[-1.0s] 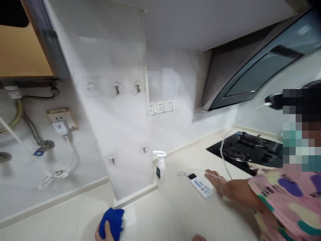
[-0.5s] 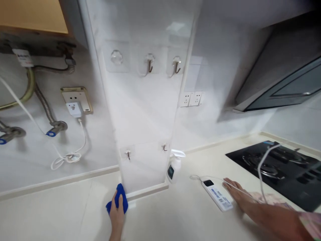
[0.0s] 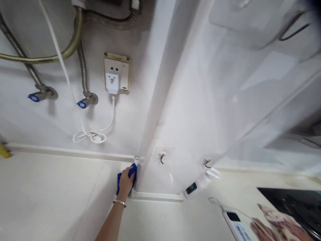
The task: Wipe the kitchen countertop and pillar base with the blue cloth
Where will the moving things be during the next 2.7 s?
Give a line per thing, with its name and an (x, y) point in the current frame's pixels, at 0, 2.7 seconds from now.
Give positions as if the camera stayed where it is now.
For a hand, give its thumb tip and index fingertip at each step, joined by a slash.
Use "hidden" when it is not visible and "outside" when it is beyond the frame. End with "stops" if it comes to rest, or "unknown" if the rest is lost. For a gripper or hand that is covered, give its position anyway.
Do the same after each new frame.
blue cloth: (127, 178) (169, 202)
left hand: (131, 173)/(132, 167) (174, 203)/(174, 193)

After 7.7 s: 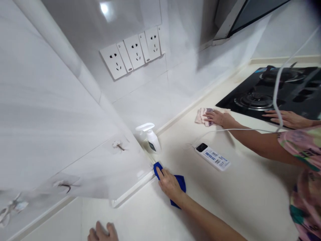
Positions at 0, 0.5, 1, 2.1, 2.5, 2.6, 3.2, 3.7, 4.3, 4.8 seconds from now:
blue cloth: (172, 185) (169, 189) (167, 192) (149, 207) (143, 211) (141, 212) (137, 218) (180, 196) (144, 232) (144, 234)
right hand: (162, 180)/(157, 168) (159, 182)/(155, 171) (157, 184)/(152, 174) (139, 203)/(134, 193) (132, 209)/(127, 201) (130, 211)/(124, 202) (125, 218)/(116, 211) (165, 187)/(162, 181) outside/(124, 236) outside/(127, 230)

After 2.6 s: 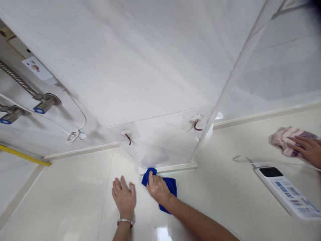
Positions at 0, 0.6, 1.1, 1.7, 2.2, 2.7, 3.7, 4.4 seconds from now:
blue cloth: (161, 188) (157, 191) (210, 199) (159, 204) (159, 207) (186, 217) (207, 215) (211, 202)
left hand: (130, 184)/(122, 177) (129, 183)/(121, 177) (130, 182)/(122, 176) (130, 183)/(121, 176) (128, 185)/(120, 178) (128, 186)/(122, 178) (129, 186)/(124, 177) (141, 171)/(138, 163)
right hand: (151, 181)/(148, 171) (145, 184)/(140, 174) (194, 182)/(192, 175) (143, 209)/(142, 197) (149, 208)/(144, 193) (189, 220)/(185, 206) (209, 212)/(209, 202) (206, 185)/(210, 173)

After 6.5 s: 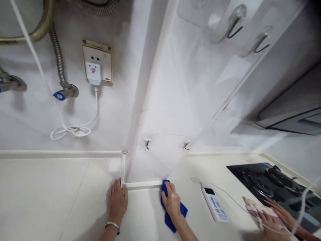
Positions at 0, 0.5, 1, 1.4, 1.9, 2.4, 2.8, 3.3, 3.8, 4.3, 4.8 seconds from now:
blue cloth: (172, 206) (139, 210) (146, 227) outside (109, 219) (108, 216) (104, 201) (119, 196) (118, 186) (117, 177) (116, 209)
left hand: (124, 187)/(120, 179) (123, 188)/(120, 180) (117, 193)/(118, 184) (134, 226)/(144, 212) (102, 217)/(105, 213) (103, 207)/(101, 204) (100, 184)/(99, 182) (120, 176)/(115, 172) unknown
right hand: (165, 191)/(163, 182) (132, 197)/(129, 185) (147, 217)/(146, 209) (150, 239)/(150, 229) (167, 209)/(164, 204) (179, 201)/(177, 199) (179, 202)/(177, 199) (176, 203)/(175, 195) (177, 205)/(176, 194) stops

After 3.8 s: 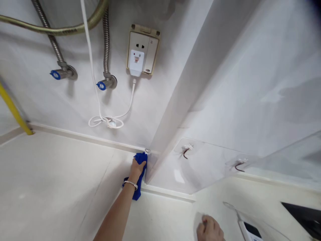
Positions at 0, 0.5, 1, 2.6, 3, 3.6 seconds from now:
blue cloth: (138, 182) (138, 172) (135, 205) (129, 186) (119, 200) (129, 172)
right hand: (201, 226)/(201, 213) (200, 225)/(201, 212) (201, 225)/(203, 211) (204, 222)/(202, 218) (203, 224)/(203, 219) (204, 226)/(204, 220)

